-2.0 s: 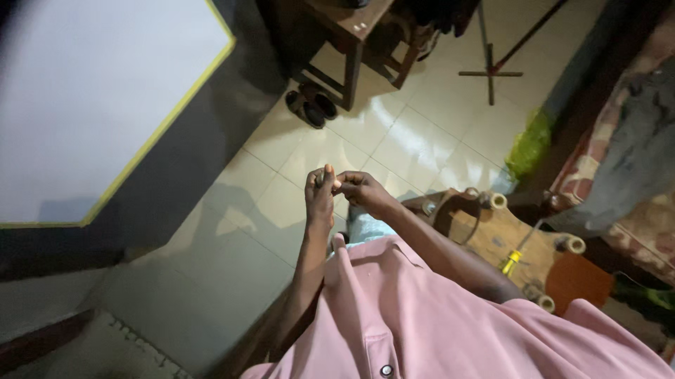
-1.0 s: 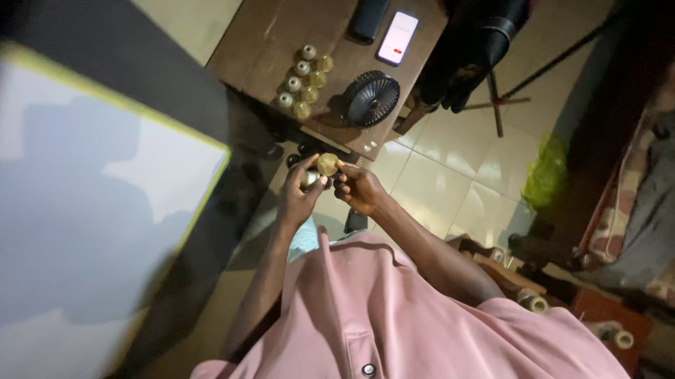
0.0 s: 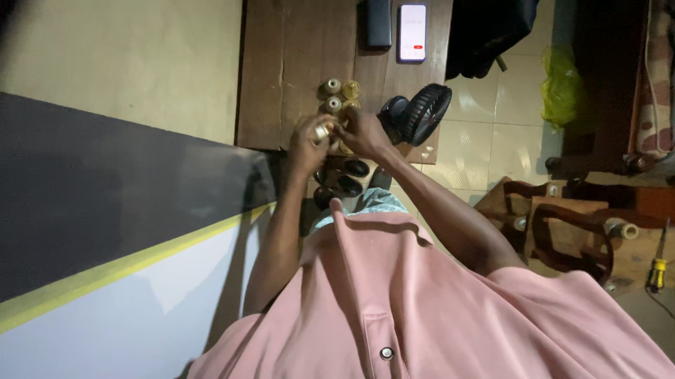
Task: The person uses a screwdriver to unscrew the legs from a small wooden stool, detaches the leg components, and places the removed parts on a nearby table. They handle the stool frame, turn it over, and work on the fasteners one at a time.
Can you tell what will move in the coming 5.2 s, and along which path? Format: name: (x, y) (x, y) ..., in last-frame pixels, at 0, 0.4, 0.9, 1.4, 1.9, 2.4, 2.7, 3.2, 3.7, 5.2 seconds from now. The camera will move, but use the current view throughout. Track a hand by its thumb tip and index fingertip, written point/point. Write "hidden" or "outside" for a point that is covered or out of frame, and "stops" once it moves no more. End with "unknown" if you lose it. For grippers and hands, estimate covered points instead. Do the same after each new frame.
round gold leg cap: (340, 124) (327, 95) (302, 82) (271, 70) (267, 65) (265, 61) (279, 58) stops
round silver-white leg piece: (321, 132) (288, 83) (262, 67) (255, 71) (248, 63) (257, 56) stops
left hand: (327, 138)/(328, 118) (300, 91)/(280, 76) (255, 61)/(244, 66) (260, 90)/(246, 69) (262, 89)/(239, 68) (270, 84)/(240, 71) (293, 93)/(290, 78) (301, 98)/(295, 90) (299, 99)/(295, 94) (309, 110)/(299, 104)
right hand: (332, 128)/(344, 119) (331, 102)/(341, 90) (307, 94)/(312, 80) (275, 74)/(282, 66) (269, 71)/(277, 62) (266, 61)/(276, 54) (299, 76)/(294, 74) (302, 84)/(295, 80) (300, 95)/(304, 92) (278, 56)/(276, 54)

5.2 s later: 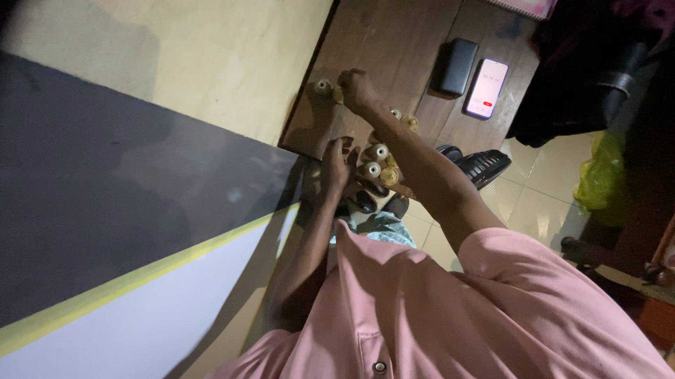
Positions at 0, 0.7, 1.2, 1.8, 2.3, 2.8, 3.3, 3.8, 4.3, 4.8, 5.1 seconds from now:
left hand: (358, 148)/(350, 139) (356, 148)/(351, 139) (347, 147)/(350, 141) (374, 161)/(373, 143) (437, 210)/(422, 211) (524, 324)/(513, 317) outside outside outside outside (627, 346)/(620, 347)
right hand: (344, 84)/(341, 81) (348, 89)/(342, 81) (345, 84)/(344, 76) (387, 137)/(388, 138) (448, 242)/(446, 249) (505, 325)/(495, 323) outside outside outside outside (649, 338)/(646, 342)

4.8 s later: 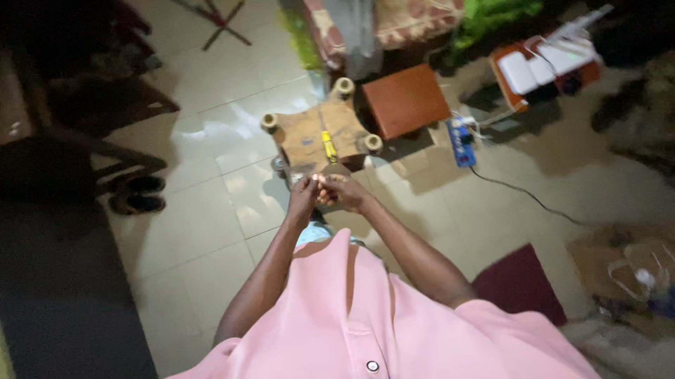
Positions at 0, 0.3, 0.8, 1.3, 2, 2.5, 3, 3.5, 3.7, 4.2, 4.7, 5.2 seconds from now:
yellow-handled screwdriver: (327, 141) (327, 141) (315, 94) (303, 104) (300, 105) (276, 105) (295, 102) (295, 100) (294, 101) (290, 107) (284, 106) (271, 105)
left hand: (315, 174)/(323, 180) (300, 161)/(306, 166) (268, 145)/(273, 147) (283, 131)/(283, 131) (285, 124)/(288, 107) (292, 125)/(297, 117) (309, 123)/(312, 120) (313, 123)/(316, 123) (310, 125)/(316, 126) (300, 117)/(312, 118) (311, 133)/(310, 119) (296, 121)/(295, 94)
right hand: (323, 179)/(320, 186) (327, 141)/(336, 145) (319, 110)/(329, 101) (305, 123)/(314, 117) (318, 122)/(317, 111) (275, 113)/(282, 99) (295, 110)/(297, 95) (296, 108)/(296, 95) (295, 109)/(298, 96) (289, 116)/(291, 98) stops

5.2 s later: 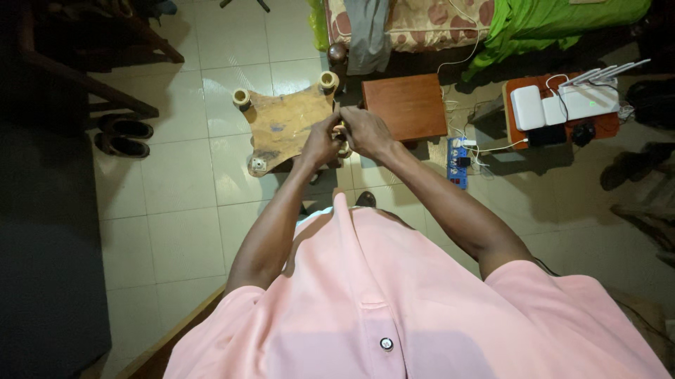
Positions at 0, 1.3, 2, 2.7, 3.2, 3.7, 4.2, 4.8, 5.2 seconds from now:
yellow-handled screwdriver: (339, 126) (343, 126) (354, 122) (350, 125) (357, 123) (353, 118) (356, 121) stops
left hand: (341, 137)/(348, 110) (342, 137)/(339, 117) (350, 136)/(354, 114) (355, 138)/(350, 120) (355, 133)/(357, 111) (350, 133)/(343, 121) (353, 133)/(351, 116) (355, 134)/(349, 121) (359, 136)/(357, 112)
right hand: (341, 129)/(345, 120) (344, 130)/(338, 117) (365, 125)/(352, 110) (352, 118)/(357, 108) (364, 121)/(360, 110) (352, 125)/(363, 113) (360, 124)/(361, 112) (352, 125)/(362, 115) (351, 126)/(358, 115)

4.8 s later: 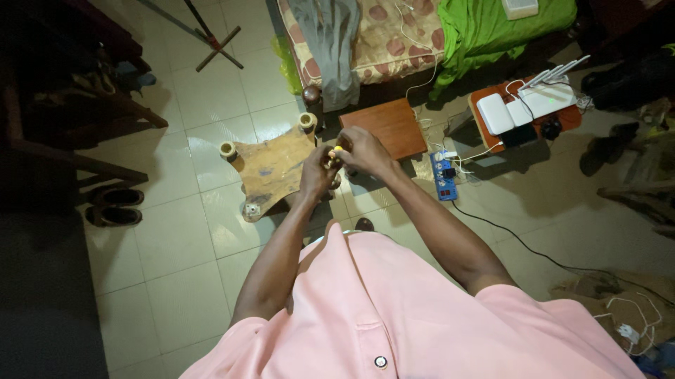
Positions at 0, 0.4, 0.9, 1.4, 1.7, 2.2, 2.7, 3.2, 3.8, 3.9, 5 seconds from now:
right hand: (336, 154)/(345, 144) (335, 155)/(340, 145) (337, 158)/(337, 143) (338, 155)/(341, 143) (352, 154)/(340, 143) (338, 154)/(341, 142) (346, 153)/(339, 147) (347, 154)/(351, 143) (357, 157)/(344, 147) (356, 163)/(343, 149) (338, 168)/(343, 153)

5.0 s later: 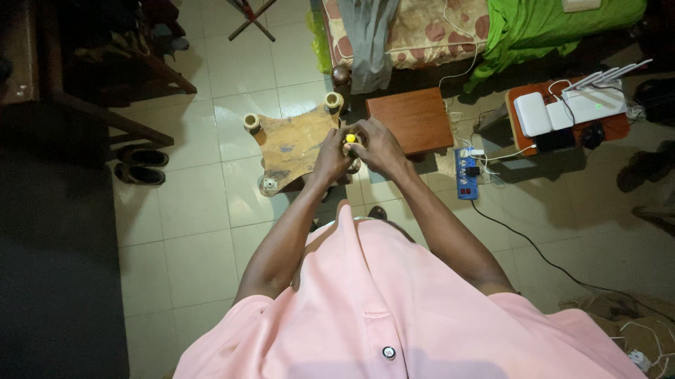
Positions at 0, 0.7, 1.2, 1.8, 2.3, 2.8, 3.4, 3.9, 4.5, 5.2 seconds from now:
yellow-handled screwdriver: (350, 139) (367, 127) (369, 120) (357, 129) (263, 153) (252, 144) (267, 136) (269, 131) (252, 119) (252, 119)
left hand: (351, 152)/(352, 128) (356, 146)/(354, 127) (341, 156)/(335, 147) (321, 138)/(326, 141) (286, 144)/(291, 150) (267, 129)/(268, 133) (280, 131)/(271, 131) (282, 127)/(274, 133) (271, 137)/(267, 139) (277, 151)/(278, 151)
right hand: (349, 147)/(355, 132) (353, 142)/(360, 118) (354, 137)/(367, 119) (363, 138)/(366, 135) (286, 170)/(282, 152) (300, 167)/(302, 143) (319, 184)/(327, 165) (316, 181)/(322, 161) (319, 160)/(326, 141) (312, 150)/(311, 132)

